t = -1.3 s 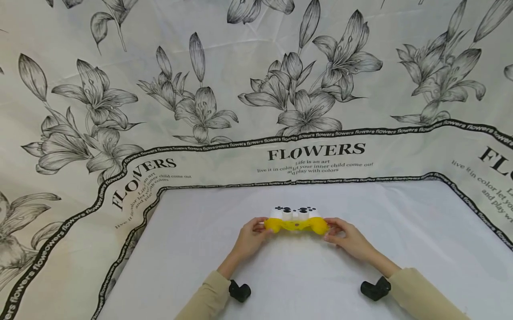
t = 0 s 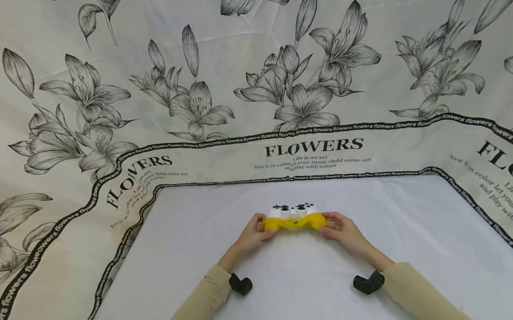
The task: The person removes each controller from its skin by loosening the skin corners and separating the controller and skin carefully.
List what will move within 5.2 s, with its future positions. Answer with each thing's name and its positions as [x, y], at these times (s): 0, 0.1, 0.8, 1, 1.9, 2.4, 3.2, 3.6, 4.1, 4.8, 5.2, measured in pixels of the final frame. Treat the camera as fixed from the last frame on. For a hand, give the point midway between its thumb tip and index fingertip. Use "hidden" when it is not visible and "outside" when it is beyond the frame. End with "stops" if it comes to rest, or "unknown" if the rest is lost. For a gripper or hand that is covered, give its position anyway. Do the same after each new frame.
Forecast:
yellow silicone controller skin: [295, 223] [295, 221] [296, 223] [296, 224] [291, 228] [288, 221] [289, 226] [289, 227] [290, 231] stops
left hand: [280, 224] [280, 223] [280, 225] [279, 225] [273, 229] [273, 223] [273, 227] [272, 224] [273, 230] stops
right hand: [327, 220] [327, 218] [326, 220] [326, 221] [322, 227] [321, 219] [320, 226] [319, 228] [320, 233] stops

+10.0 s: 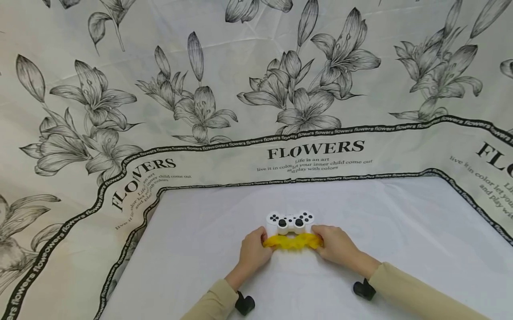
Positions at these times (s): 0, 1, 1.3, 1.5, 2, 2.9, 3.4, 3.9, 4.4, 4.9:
left hand: [276, 244] [281, 246] [286, 245] [286, 246] [288, 245] [287, 246] [286, 244] [283, 243] [283, 242] [291, 231]
right hand: [324, 242] [322, 243] [324, 243] [324, 242] [324, 242] [321, 241] [319, 242] [315, 244] [313, 243] [315, 231]

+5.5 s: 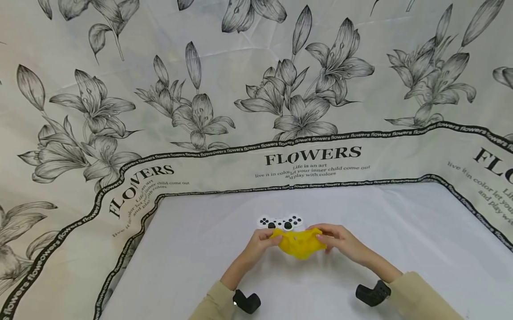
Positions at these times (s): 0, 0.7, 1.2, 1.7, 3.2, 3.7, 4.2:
yellow silicone controller skin: [299, 243] [302, 238] [298, 240] [296, 242] [298, 243] [300, 231] [298, 228]
left hand: [292, 236] [291, 235] [287, 235] [284, 235] [289, 236] [293, 223] [290, 218]

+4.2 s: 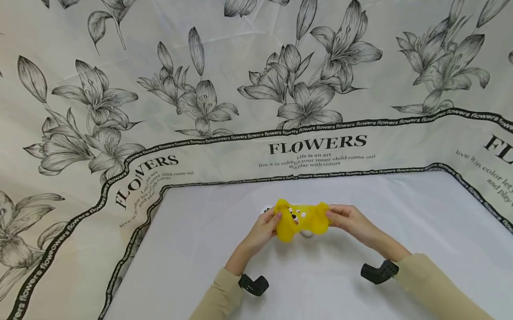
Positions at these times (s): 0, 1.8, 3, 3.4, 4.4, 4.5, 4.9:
left hand: [294, 209] [293, 218] [288, 214] [285, 212] [294, 212] [294, 212] [284, 210]
right hand: [329, 211] [333, 214] [330, 226] [331, 226] [324, 216] [323, 215] [330, 223]

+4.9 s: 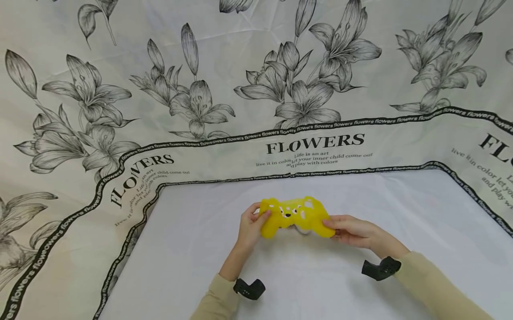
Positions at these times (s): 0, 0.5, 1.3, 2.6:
yellow silicone controller skin: [296, 215] [308, 226] [310, 218] hidden
left hand: [281, 209] [295, 218] [292, 213] unknown
right hand: [328, 222] [331, 215] [340, 211] unknown

